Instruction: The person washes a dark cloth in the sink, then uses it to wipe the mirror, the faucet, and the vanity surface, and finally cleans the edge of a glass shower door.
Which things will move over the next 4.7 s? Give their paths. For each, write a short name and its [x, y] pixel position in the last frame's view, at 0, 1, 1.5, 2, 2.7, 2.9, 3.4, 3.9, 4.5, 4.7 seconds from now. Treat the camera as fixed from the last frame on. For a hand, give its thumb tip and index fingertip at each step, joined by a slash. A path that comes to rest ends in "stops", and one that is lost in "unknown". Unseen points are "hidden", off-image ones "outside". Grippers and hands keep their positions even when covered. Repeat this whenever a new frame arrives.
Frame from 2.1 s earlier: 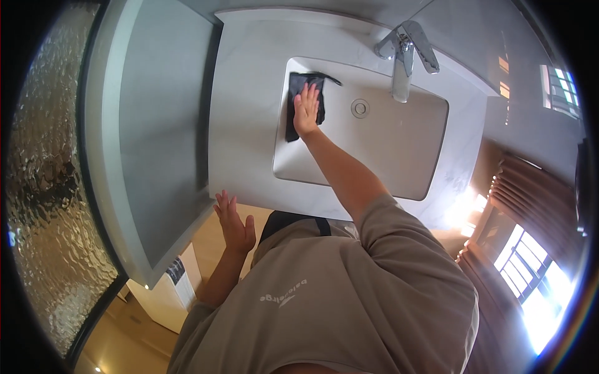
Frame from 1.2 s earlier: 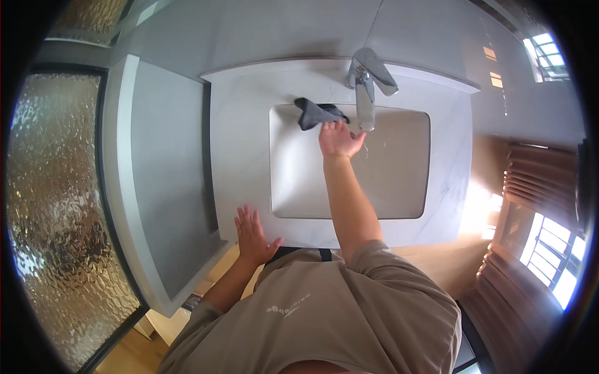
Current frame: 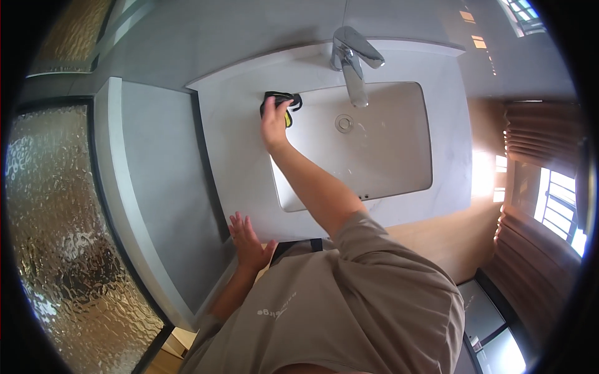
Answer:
dark gray cleaning cloth: [280, 104] [368, 122] [398, 95] [374, 148] [383, 251] [389, 236] [351, 163] [357, 122] [326, 119] [322, 123]
left hand: [275, 239]/[247, 217] [319, 234]/[289, 220] [348, 218]/[322, 203] [335, 247]/[308, 235] [363, 262]/[369, 243] [356, 249]/[363, 233] [332, 160]/[337, 150] [340, 104]/[342, 98] [314, 121]/[317, 112] [309, 129]/[299, 124]
right hand: [273, 101]/[282, 99] [371, 144]/[357, 128] [398, 95]/[393, 79] [377, 140]/[373, 145] [410, 237]/[394, 227] [439, 209]/[423, 198] [376, 101]/[372, 102] [389, 44]/[375, 61] [348, 109]/[349, 107] [335, 108]/[339, 101]

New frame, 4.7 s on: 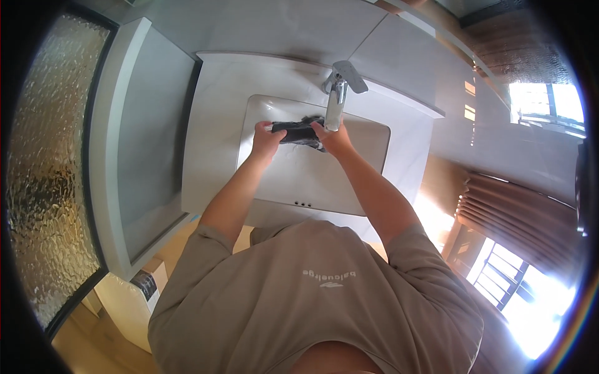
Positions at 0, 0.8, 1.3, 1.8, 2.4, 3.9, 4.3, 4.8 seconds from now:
dark gray cleaning cloth: [297, 132] [334, 138] [317, 146] [317, 144] [328, 146] [321, 143] stops
left hand: [284, 133]/[277, 125] [314, 128]/[317, 123] [312, 127]/[318, 127] [306, 149]/[307, 134] [318, 147]/[327, 143] [324, 150]/[320, 144] [321, 149]/[321, 142] [326, 142]/[319, 140]
right hand: [313, 124]/[319, 119] [350, 132]/[348, 124] [315, 155]/[317, 145] [325, 137]/[325, 133] [329, 149]/[327, 143] [322, 156]/[325, 151] [320, 150]/[325, 143] [319, 151]/[321, 151]

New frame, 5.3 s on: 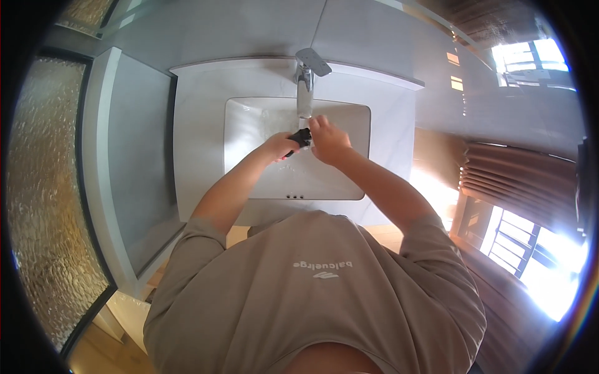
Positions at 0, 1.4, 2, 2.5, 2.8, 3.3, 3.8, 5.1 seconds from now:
dark gray cleaning cloth: [299, 139] [257, 177] [289, 149] [294, 152] [321, 156] [375, 169] [377, 181] [373, 185]
left hand: [297, 151]/[294, 149] [252, 181]/[246, 170] [279, 149]/[282, 144] [292, 168]/[297, 156] [315, 170]/[318, 152] [360, 176]/[358, 172] [364, 221]/[362, 195] [360, 209]/[364, 194]
right hand: [314, 146]/[315, 123] [288, 132]/[297, 126] [283, 160]/[286, 157] [301, 155]/[300, 150] [326, 171]/[332, 159] [394, 170]/[382, 165] [404, 173]/[385, 165] [380, 205]/[380, 195]

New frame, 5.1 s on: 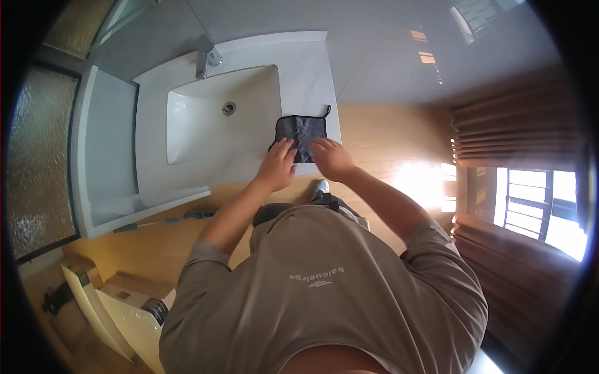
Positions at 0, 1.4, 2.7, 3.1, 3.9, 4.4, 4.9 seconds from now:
dark gray cleaning cloth: [300, 136] [313, 150] [177, 170] [290, 156] [317, 158] [293, 65] [261, 61]
left hand: [294, 165]/[293, 147] [321, 173]/[318, 152] [199, 208]/[181, 171] [296, 205]/[293, 160] [332, 201]/[325, 161] [263, 184]/[247, 143] [193, 228]/[179, 209]
right hand: [315, 156]/[312, 146] [321, 171]/[321, 150] [187, 192]/[182, 169] [290, 185]/[297, 156] [323, 183]/[327, 155] [289, 76]/[307, 63] [257, 69]/[266, 55]

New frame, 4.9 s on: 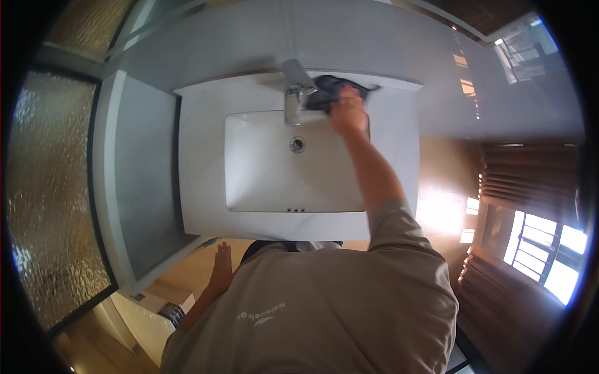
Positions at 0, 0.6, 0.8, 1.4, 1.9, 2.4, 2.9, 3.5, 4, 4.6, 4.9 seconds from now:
dark gray cleaning cloth: [335, 94] [224, 105] [224, 108] [196, 111] [206, 206] [209, 155] [324, 212] [251, 196] [301, 142] [308, 146] [242, 130]
left hand: [245, 268]/[228, 246] [242, 277]/[227, 262] unknown
right hand: [330, 104]/[341, 88] [217, 119]/[219, 104] [223, 114]/[224, 97] [191, 120]/[194, 100] [208, 218]/[203, 194] [209, 169]/[209, 145] [328, 214]/[335, 203] [262, 205]/[258, 187] [288, 147]/[307, 136] [304, 153]/[321, 144] [247, 128]/[259, 124]

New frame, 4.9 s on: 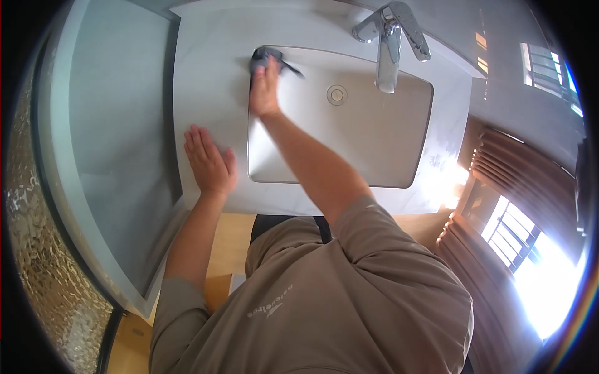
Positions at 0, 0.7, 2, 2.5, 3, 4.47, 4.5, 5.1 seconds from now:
dark gray cleaning cloth: [266, 64] [406, 82] [333, 105] [267, 114] [303, 127] [431, 164] [426, 163] [367, 171]
left hand: [231, 148]/[206, 125] [231, 148]/[206, 126] [227, 147]/[202, 127] [231, 147]/[205, 125] [201, 188]/[177, 169] [328, 236]/[327, 228] [328, 237]/[327, 229] [265, 277]/[258, 275]
right hand: [276, 62]/[288, 58] [423, 82]/[407, 65] [323, 115]/[339, 97] [262, 131]/[269, 103] [309, 120]/[308, 122] [424, 174]/[427, 174] [419, 175]/[422, 173] [379, 180]/[381, 169]

